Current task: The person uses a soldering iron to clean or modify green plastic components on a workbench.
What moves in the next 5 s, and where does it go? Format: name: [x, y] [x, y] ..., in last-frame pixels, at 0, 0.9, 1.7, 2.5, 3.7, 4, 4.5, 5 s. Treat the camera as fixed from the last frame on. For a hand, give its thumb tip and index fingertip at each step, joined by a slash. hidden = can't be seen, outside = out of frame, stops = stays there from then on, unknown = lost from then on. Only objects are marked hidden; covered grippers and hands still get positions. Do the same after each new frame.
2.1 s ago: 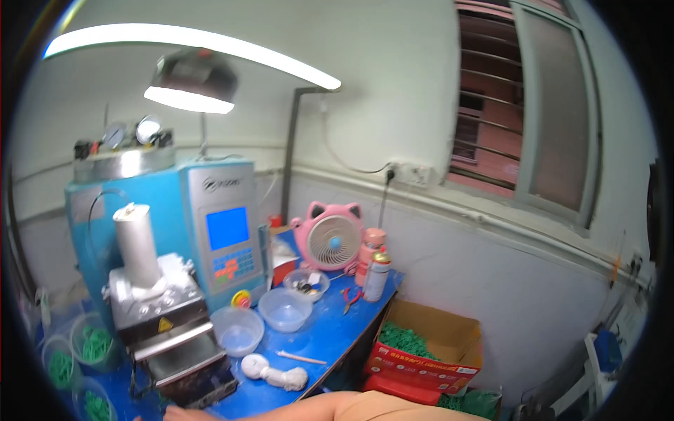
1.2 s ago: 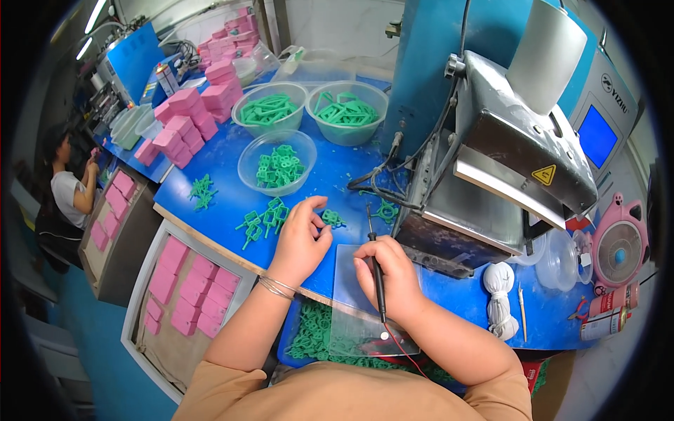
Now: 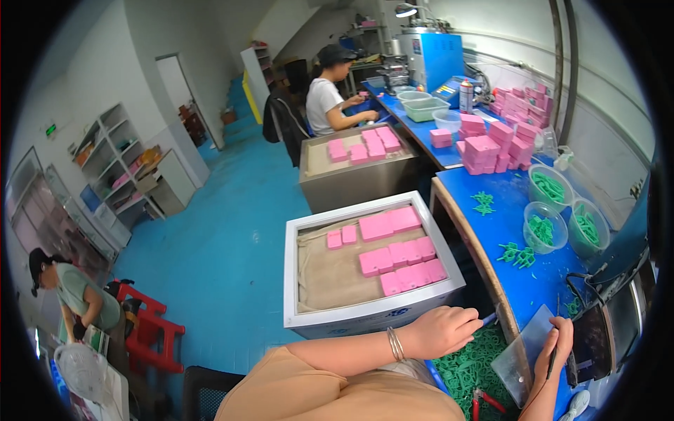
left hand: [467, 338]/[479, 323] [350, 330]/[345, 324] [320, 347]/[321, 310] [320, 347]/[325, 312] [335, 341]/[333, 309] [354, 338]/[339, 308] [356, 342]/[342, 310] [353, 337]/[352, 310]
right hand: [554, 325]/[552, 322] [497, 330]/[493, 332] [418, 324]/[418, 319] [435, 330]/[430, 325] [471, 332]/[473, 324] [475, 325]/[472, 320] [436, 317]/[439, 320] [425, 312]/[429, 311]

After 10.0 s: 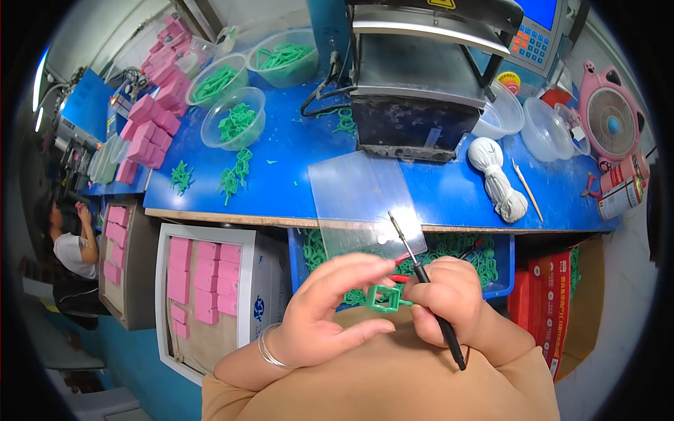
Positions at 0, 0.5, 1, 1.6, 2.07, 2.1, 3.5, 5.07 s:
black-handled soldering iron: [425, 282] [433, 281] [434, 277] [389, 206] [357, 181] [357, 182] [358, 181] [352, 191]
green plastic component with stem: [384, 299] [390, 303] [390, 307] [311, 222] [300, 183] [300, 183] [305, 190] [305, 188]
left hand: [384, 327]/[378, 262] [381, 324]/[386, 286] [375, 333]/[377, 299] [302, 237]/[305, 220] [290, 188]/[311, 172] [290, 188]/[311, 172] [295, 190]/[311, 174] [302, 193]/[312, 180]
right hand: [411, 304]/[413, 296] [409, 302]/[417, 296] [407, 300]/[415, 290] [397, 219]/[379, 200] [354, 199]/[357, 180] [355, 199]/[357, 179] [359, 198]/[360, 177] [352, 209]/[352, 186]

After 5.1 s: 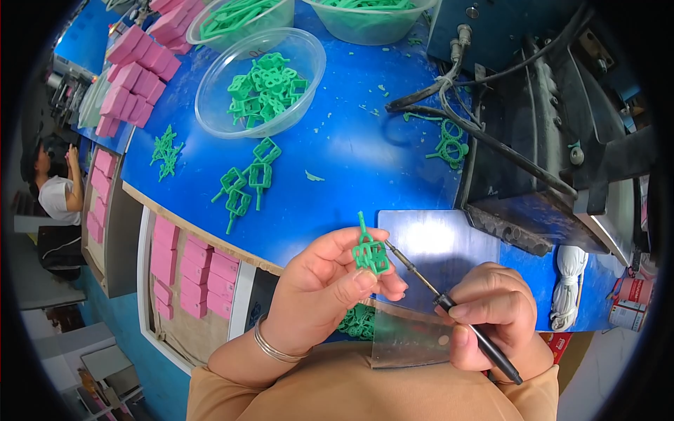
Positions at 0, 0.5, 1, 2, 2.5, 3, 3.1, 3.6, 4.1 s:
black-handled soldering iron: [451, 307] [452, 308] [450, 308] [447, 293] [459, 295] [456, 312] stops
right hand: [439, 329]/[457, 309] [439, 329]/[460, 309] [439, 327]/[455, 308] [433, 323]/[454, 297] [443, 327]/[470, 301] [443, 332]/[466, 312] stops

